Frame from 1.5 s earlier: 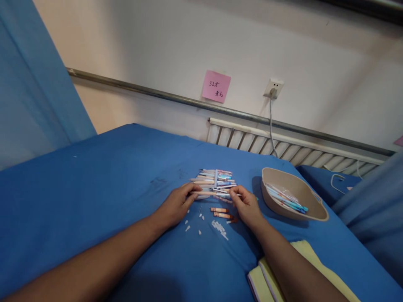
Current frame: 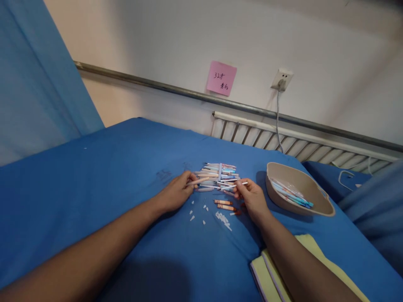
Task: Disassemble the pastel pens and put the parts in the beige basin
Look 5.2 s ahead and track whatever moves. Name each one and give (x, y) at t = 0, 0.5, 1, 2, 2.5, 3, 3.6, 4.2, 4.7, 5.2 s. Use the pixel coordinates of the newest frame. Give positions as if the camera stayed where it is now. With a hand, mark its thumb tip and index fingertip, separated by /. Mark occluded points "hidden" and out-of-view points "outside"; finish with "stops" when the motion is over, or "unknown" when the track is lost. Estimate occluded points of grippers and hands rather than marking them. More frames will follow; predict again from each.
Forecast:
peach pen barrel: (198, 181) (204, 197) (203, 196) (203, 194) (203, 195) (203, 196) (204, 194) (203, 190) (204, 182) (205, 187)
thin white pen refill: (232, 186) (222, 194) (223, 194) (223, 194) (223, 193) (222, 194) (222, 195) (224, 190) (232, 183) (230, 185)
left hand: (194, 185)/(198, 185) (203, 203)/(204, 202) (200, 200)/(202, 202) (203, 198)/(201, 201) (204, 198)/(202, 202) (203, 201)/(203, 203) (206, 199)/(202, 203) (209, 197)/(208, 195) (203, 183)/(206, 190) (205, 186)/(202, 195)
right hand: (237, 181)/(236, 186) (225, 191)/(225, 193) (225, 190)/(225, 194) (225, 190)/(225, 194) (224, 190)/(224, 193) (223, 193)/(222, 194) (223, 191)/(222, 195) (230, 187)/(227, 189) (240, 182)/(237, 183) (239, 183)/(235, 184)

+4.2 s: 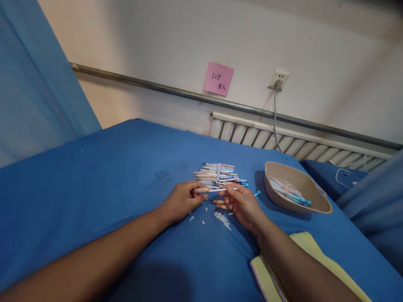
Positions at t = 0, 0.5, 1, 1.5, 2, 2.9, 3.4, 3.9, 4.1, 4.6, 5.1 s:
peach pen barrel: (201, 190) (202, 182) (204, 187) (214, 195) (212, 195) (198, 193) (198, 193) (202, 190) (203, 191) (200, 193) (204, 197)
thin white pen refill: (222, 190) (231, 183) (228, 185) (225, 187) (221, 189) (205, 176) (205, 176) (213, 183) (215, 186) (214, 190) hidden
orange patterned pen section: (219, 202) (219, 202) (219, 202) (219, 202) (219, 202) (219, 202) (221, 202) (229, 184) (231, 184) (228, 189) (219, 196)
left hand: (207, 197)/(206, 195) (202, 183)/(204, 190) (204, 186)/(201, 195) (210, 195)/(208, 203) (214, 200)/(213, 205) (205, 184)/(207, 188) (206, 185)/(207, 189) (209, 191)/(208, 192) (209, 192)/(208, 196) (208, 194)/(209, 197) (209, 200)/(209, 204)
right hand: (228, 186)/(226, 189) (239, 181)/(236, 183) (237, 182)/(234, 184) (225, 193)/(217, 192) (252, 177)/(237, 174) (232, 194)/(228, 192) (223, 205)/(223, 200) (230, 187)/(225, 186) (232, 185)/(229, 185) (229, 189)/(225, 189) (226, 196)/(222, 197)

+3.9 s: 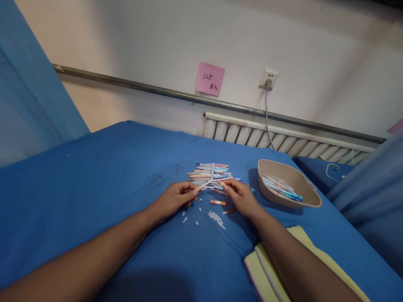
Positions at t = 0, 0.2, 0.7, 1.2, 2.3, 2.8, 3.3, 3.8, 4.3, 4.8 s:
peach pen barrel: (195, 191) (196, 192) (193, 194) (197, 198) (196, 197) (198, 198) (196, 198) (195, 182) (191, 181) (205, 179)
orange patterned pen section: (222, 184) (223, 184) (220, 189) (211, 196) (216, 196) (216, 196) (215, 197) (205, 170) (196, 167) (215, 170)
thin white pen refill: hidden hidden hidden hidden hidden hidden hidden (222, 176) (231, 174) (232, 173)
left hand: (201, 192)/(201, 193) (202, 193)/(201, 197) (201, 195)/(202, 198) (202, 201)/(203, 205) (203, 197)/(201, 193) (203, 196)/(202, 198) (205, 203)/(204, 198) (194, 183)/(197, 184) (196, 185)/(193, 181) (212, 180)/(206, 181)
right hand: (223, 187)/(218, 186) (225, 185)/(222, 185) (222, 189)/(218, 190) (219, 196)/(215, 198) (216, 198)/(212, 198) (216, 198)/(212, 198) (215, 199)/(213, 198) (236, 182)/(231, 180) (246, 173)/(239, 174) (242, 168)/(235, 170)

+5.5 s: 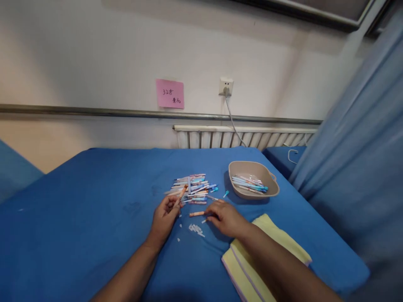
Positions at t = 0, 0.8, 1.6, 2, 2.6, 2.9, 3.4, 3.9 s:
peach pen barrel: (178, 200) (183, 208) (189, 211) (188, 211) (189, 213) (190, 215) (193, 216) (195, 213)
orange patterned pen section: (183, 192) (193, 199) (200, 206) (201, 206) (202, 210) (203, 211) (205, 212) (206, 209)
brown pen cap: (208, 219) (210, 199) (215, 201) (214, 201) (213, 206) (214, 208) (214, 210) (214, 205)
left hand: (183, 203)/(180, 202) (187, 211)/(189, 208) (192, 215)/(195, 211) (191, 216)/(195, 212) (190, 218)/(195, 214) (194, 217)/(197, 217) (195, 218)/(197, 220) (195, 215)/(198, 217)
right hand: (210, 218)/(206, 216) (213, 201)/(213, 198) (219, 203)/(218, 200) (219, 202)/(219, 199) (216, 207)/(216, 204) (215, 206)/(216, 206) (214, 204)/(218, 208) (215, 205)/(213, 202)

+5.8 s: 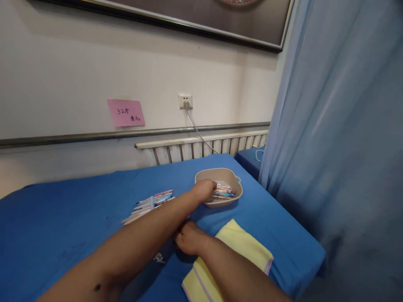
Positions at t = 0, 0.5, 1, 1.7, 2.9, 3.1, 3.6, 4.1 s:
peach pen barrel: (218, 194) (221, 196) (213, 206) stops
orange patterned pen section: (225, 195) (228, 197) (224, 204) stops
thin white pen refill: hidden hidden hidden (153, 221) (155, 233) (156, 229) (159, 224) (164, 217)
left hand: (215, 193)/(214, 193) (218, 196)/(217, 195) (175, 199)/(176, 198) (114, 246)/(119, 243) (124, 264)/(132, 258) (140, 269)/(147, 256) (145, 264)/(146, 258) (134, 239)/(139, 237)
right hand: (174, 234)/(167, 241) (169, 243)/(158, 244) (177, 218)/(177, 232) (161, 214)/(163, 221) (161, 231)/(163, 235) (163, 230)/(164, 233) (165, 226)/(166, 230) (172, 222)/(170, 223)

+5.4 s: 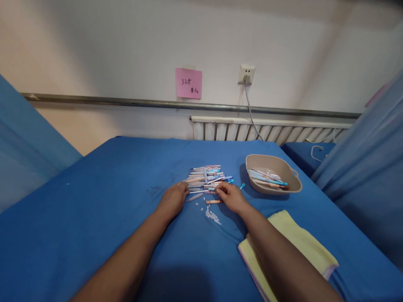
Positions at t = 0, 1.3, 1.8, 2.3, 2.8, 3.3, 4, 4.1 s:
thin white pen refill: (210, 190) (215, 182) (217, 181) (218, 182) (217, 183) (211, 190) (223, 186) (220, 189)
lilac pen barrel: (195, 197) (196, 197) (193, 192) (193, 191) (193, 189) (199, 194) (188, 195) (187, 198)
left hand: (189, 192)/(189, 194) (195, 200)/(194, 195) (192, 194)/(192, 190) (192, 193)/(191, 190) (192, 192)/(190, 189) (198, 197)/(196, 195) (188, 196)/(187, 195) (189, 198)/(189, 195)
right hand: (217, 191)/(217, 194) (223, 179)/(222, 184) (228, 178)/(226, 183) (229, 178)/(227, 183) (229, 177)/(227, 181) (216, 186)/(217, 190) (230, 176)/(231, 183) (227, 179)/(228, 186)

